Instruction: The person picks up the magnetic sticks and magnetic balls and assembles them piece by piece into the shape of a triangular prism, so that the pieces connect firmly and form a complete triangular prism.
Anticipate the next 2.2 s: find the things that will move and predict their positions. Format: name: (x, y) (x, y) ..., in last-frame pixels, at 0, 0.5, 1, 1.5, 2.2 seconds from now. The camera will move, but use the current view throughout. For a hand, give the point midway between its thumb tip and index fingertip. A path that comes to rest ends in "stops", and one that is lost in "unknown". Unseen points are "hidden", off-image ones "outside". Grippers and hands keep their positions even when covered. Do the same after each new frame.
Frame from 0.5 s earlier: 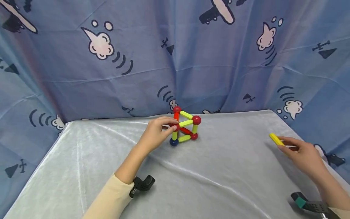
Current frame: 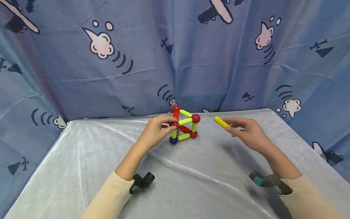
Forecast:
yellow magnetic stick: (221, 122) (192, 124) (187, 130) (188, 133) (184, 133)
right hand: (229, 124) (200, 126) (195, 132) (199, 130) (195, 134)

